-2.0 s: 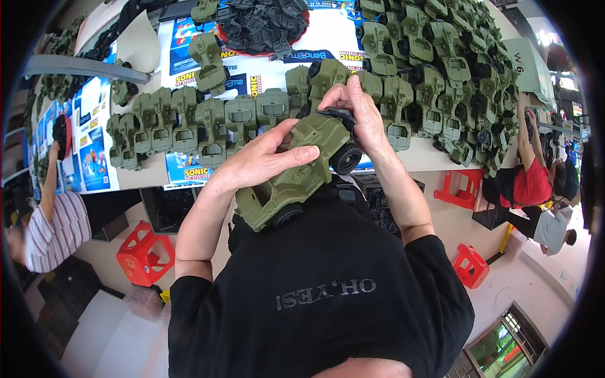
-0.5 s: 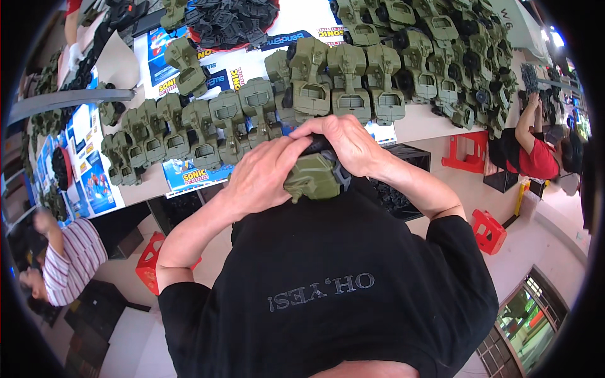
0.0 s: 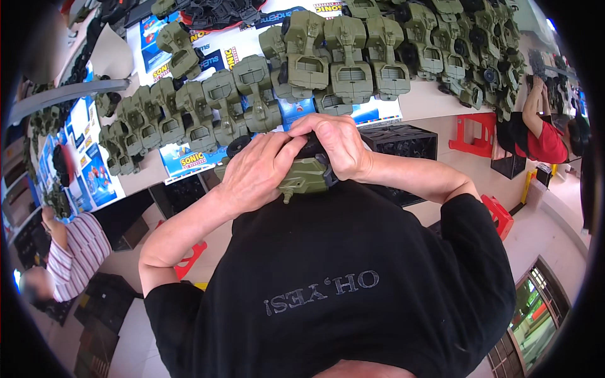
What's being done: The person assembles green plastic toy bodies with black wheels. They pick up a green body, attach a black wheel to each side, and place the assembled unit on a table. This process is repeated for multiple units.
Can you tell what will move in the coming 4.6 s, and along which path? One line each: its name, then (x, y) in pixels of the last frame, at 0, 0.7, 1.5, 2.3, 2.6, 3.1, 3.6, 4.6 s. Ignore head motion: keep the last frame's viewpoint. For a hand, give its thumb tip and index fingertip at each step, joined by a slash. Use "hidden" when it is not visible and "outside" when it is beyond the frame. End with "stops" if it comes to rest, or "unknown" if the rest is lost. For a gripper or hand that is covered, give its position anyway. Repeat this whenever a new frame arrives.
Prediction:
green toy jeep: (291, 170) (318, 37) (482, 16) hidden hidden hidden hidden hidden
green toy jeep: (306, 52) (306, 52) (306, 52) (306, 52) (304, 68) (259, 117) (258, 126) (282, 124)
black plastic bumper piece: (328, 171) outside hidden hidden hidden hidden hidden hidden
black plastic bumper piece: hidden hidden hidden hidden hidden hidden outside (291, 68)
left hand: (276, 172)/(300, 138) (323, 40)/(260, 11) (280, 74)/(270, 60) (299, 49)/(276, 45) (323, 57)/(272, 35) (214, 109)/(243, 70) (254, 136)/(224, 82) (295, 134)/(264, 73)
right hand: (318, 125)/(300, 134) (312, 98)/(338, 35) outside (294, 13)/(307, 17) (300, 9)/(304, 23) outside outside (303, 78)/(281, 61)

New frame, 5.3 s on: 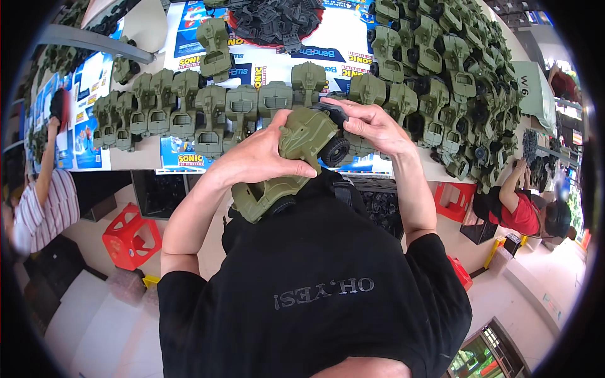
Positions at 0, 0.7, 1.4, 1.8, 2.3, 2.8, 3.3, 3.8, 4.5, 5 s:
green toy jeep: (288, 163) (289, 173) (299, 204) (318, 180) (395, 108) (522, 96) (514, 100) hidden hidden hidden
black plastic bumper piece: (332, 112) (341, 132) (341, 210) (344, 191) hidden hidden hidden hidden hidden hidden
black plastic bumper piece: hidden hidden hidden hidden hidden hidden hidden hidden (294, 42) (307, 88)
left hand: (314, 176)/(300, 118) (315, 188)/(300, 134) (284, 203)/(312, 172) (294, 176)/(309, 143) (372, 93)/(343, 60) (390, 99)/(370, 53) (261, 122)/(251, 111) (265, 64)/(259, 66) (297, 118)/(264, 86) (303, 90)/(308, 89)
right hand: (345, 124)/(325, 105) (341, 100)/(327, 120) (329, 169)/(312, 167) (332, 137)/(313, 130) (354, 149)/(409, 113) (499, 107)/(522, 116) (518, 109)/(522, 109) (515, 113)/(519, 108) (286, 49)/(301, 40) (324, 79)/(322, 75)

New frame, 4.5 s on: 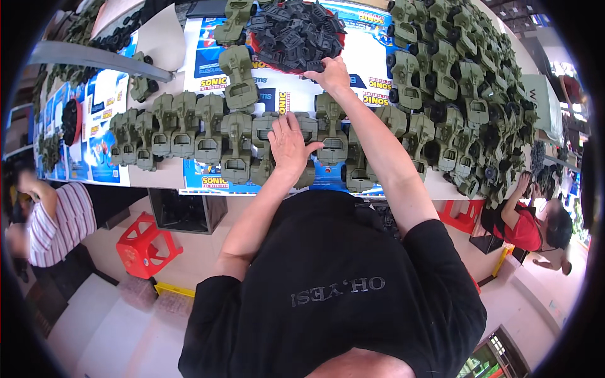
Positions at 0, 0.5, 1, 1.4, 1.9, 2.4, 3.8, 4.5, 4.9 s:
green toy jeep: (302, 142) (302, 142) (302, 142) (298, 146) (298, 168) (336, 208) (318, 208) (314, 216) (325, 216)
black plastic bumper piece: (316, 66) (335, 125) (363, 150) (365, 143) (353, 123) hidden (351, 164) (348, 164) (361, 182)
left hand: (320, 145)/(289, 114) (333, 128)/(336, 125) (308, 144)/(287, 136) (302, 151)/(275, 123) (293, 167)/(277, 138) (311, 218)/(334, 178) (344, 226)/(312, 174) (344, 222)/(316, 175) (346, 233)/(321, 187)
right hand: (308, 73)/(322, 64) (353, 117)/(349, 111) (366, 161)/(364, 130) (365, 157)/(362, 126) (356, 128)/(352, 107) (318, 160)/(299, 166) (360, 189)/(344, 153) (360, 182)/(341, 156) (363, 139)/(352, 170)

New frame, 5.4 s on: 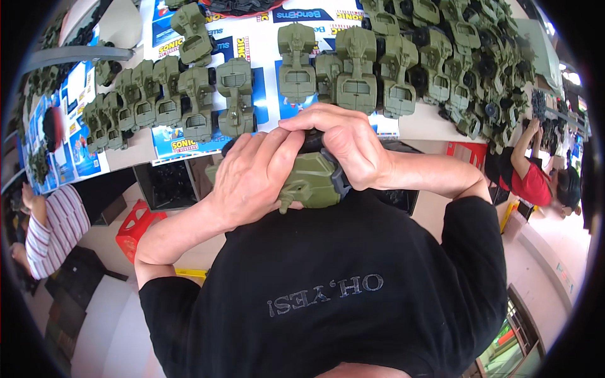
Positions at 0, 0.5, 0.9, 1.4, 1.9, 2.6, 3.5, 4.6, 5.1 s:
green toy jeep: (288, 176) (304, 92) (353, 30) (518, 39) (509, 30) hidden hidden hidden hidden
green toy jeep: (296, 62) (296, 62) (296, 62) (296, 62) (296, 62) (286, 58) (250, 92) (288, 126) (292, 133)
green toy jeep: (234, 94) hidden hidden hidden (240, 93) (233, 76) stops
black plastic bumper piece: (338, 178) (320, 78) hidden hidden hidden hidden hidden hidden hidden
black plastic bumper piece: hidden hidden hidden hidden hidden hidden outside (339, 63) (345, 76)
left hand: (288, 185)/(298, 131) (307, 138)/(274, 57) (346, 20)/outside (327, 54)/(317, 35) (243, 65)/(229, 61) (294, 54)/(264, 32) (253, 88)/(257, 80) (315, 129)/(304, 80) (325, 143)/(305, 90)
right hand: (325, 134)/(295, 125) (327, 38)/(324, 16) (338, 94)/(392, 45) (508, 22)/(521, 30) (514, 35)/(529, 37) outside outside (349, 48)/(317, 56) (333, 19)/(323, 67)

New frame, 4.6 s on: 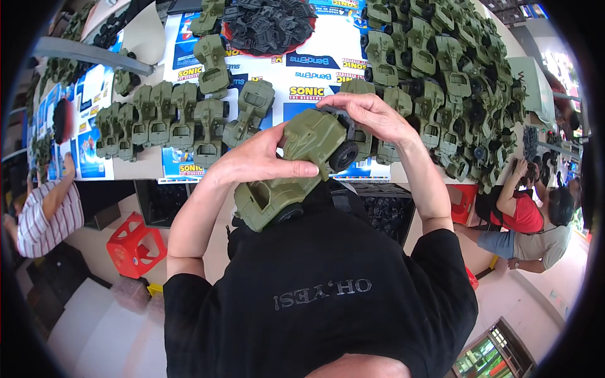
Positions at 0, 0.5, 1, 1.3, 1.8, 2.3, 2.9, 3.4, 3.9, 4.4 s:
green toy jeep: (293, 168) (296, 174) (295, 178) (296, 180) (297, 175) (298, 209) (335, 91) (491, 58) (487, 42) hidden
green toy jeep: (249, 113) (249, 113) (249, 113) (249, 113) (249, 113) (249, 113) (249, 113) (249, 113) (249, 114) (251, 131)
black plastic bumper piece: (340, 116) (344, 127) (342, 127) (346, 130) (347, 141) (335, 210) (323, 34) hidden hidden hidden
left hand: (316, 173)/(309, 128) (323, 185)/(309, 136) (325, 186)/(307, 137) (326, 186)/(308, 141) (317, 197)/(307, 139) (294, 216)/(308, 169) (341, 78)/(328, 66) (347, 88)/(335, 70) (267, 116)/(238, 97) (267, 129)/(237, 111)
right hand: (349, 105)/(322, 108) (338, 76)/(326, 117) (337, 77)/(330, 115) (323, 87)/(330, 118) (326, 87)/(313, 121) (325, 171)/(308, 172) (334, 160)/(374, 107) (479, 47)/(497, 49) (478, 44)/(498, 40) (309, 10)/(319, 3)

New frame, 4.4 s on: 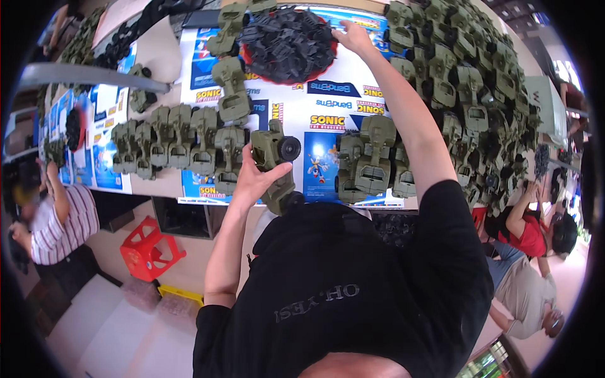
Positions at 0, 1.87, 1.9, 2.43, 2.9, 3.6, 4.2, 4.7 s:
green toy jeep: (274, 168) (315, 204) (316, 205) (319, 228) (312, 228) (308, 231) (323, 250) (331, 241)
black plastic bumper piece: hidden (360, 164) (359, 166) (353, 215) (357, 182) (347, 184) (359, 243) (349, 235)
left hand: (290, 166)/(259, 141) (319, 223)/(302, 159) (321, 224)/(304, 159) (324, 253)/(332, 188) (331, 245)/(319, 179) (335, 241)/(313, 182) (317, 258)/(324, 218) (307, 244)/(322, 201)
right hand: (331, 31)/(341, 23) (377, 163)/(360, 138) (375, 166)/(357, 141) (356, 213)/(340, 189) (372, 192)/(350, 167) (358, 202)/(344, 173) (364, 201)/(325, 209) (336, 202)/(322, 190)

